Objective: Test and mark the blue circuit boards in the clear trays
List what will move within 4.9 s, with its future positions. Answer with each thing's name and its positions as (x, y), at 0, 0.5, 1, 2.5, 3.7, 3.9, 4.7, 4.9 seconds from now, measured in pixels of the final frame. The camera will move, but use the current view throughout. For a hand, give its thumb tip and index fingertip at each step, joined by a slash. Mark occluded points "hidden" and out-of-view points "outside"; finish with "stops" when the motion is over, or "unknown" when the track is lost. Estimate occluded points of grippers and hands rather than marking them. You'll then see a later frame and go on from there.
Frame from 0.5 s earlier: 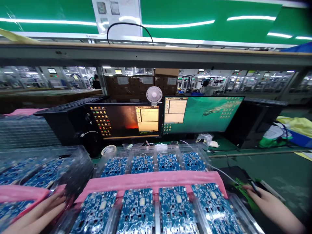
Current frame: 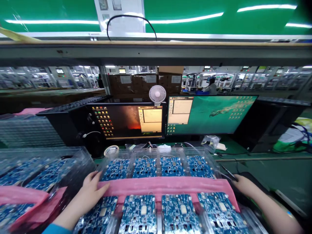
black marker pen: (230, 174) (243, 161) (211, 211) (180, 210) (186, 204) (185, 204) (186, 204) (179, 198)
white test cable: (223, 174) (214, 150) (189, 173) (180, 176) (187, 175) (186, 174) (180, 172) (179, 173)
left hand: (107, 181)/(101, 173) (109, 185)/(104, 175) (112, 187)/(108, 174) stops
right hand: (232, 180)/(230, 181) (228, 158)/(224, 158) (197, 213)/(196, 217) (182, 220)/(180, 221) (179, 215)/(186, 218) (179, 217)/(184, 219) (178, 214)/(179, 212) (177, 211)/(178, 212)

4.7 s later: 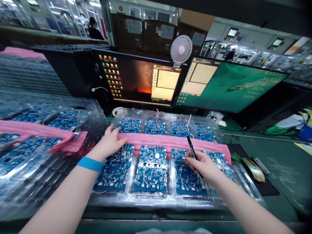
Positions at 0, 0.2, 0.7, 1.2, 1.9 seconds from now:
black marker pen: (193, 152) (187, 149) (182, 154) (181, 156) (177, 157)
white test cable: (190, 131) (188, 132) (185, 134) stops
right hand: (187, 157)/(186, 157) (185, 156)/(184, 157) (185, 161)/(179, 157) (185, 162)/(180, 161) (184, 164)/(177, 161)

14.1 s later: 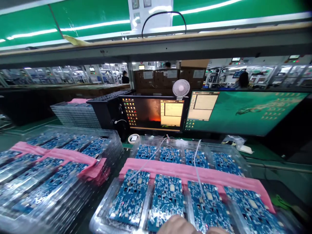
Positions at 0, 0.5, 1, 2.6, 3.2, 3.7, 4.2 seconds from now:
black marker pen: hidden outside (238, 214) hidden hidden (204, 223) (204, 232)

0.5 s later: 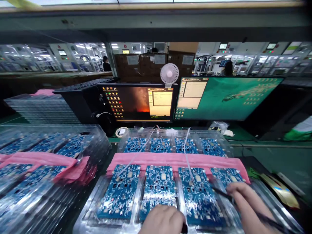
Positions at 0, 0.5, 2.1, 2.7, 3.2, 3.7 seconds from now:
black marker pen: (249, 209) (222, 193) hidden hidden (193, 208) (193, 216)
right hand: (226, 189)/(222, 193) (214, 188)/(207, 181) unknown

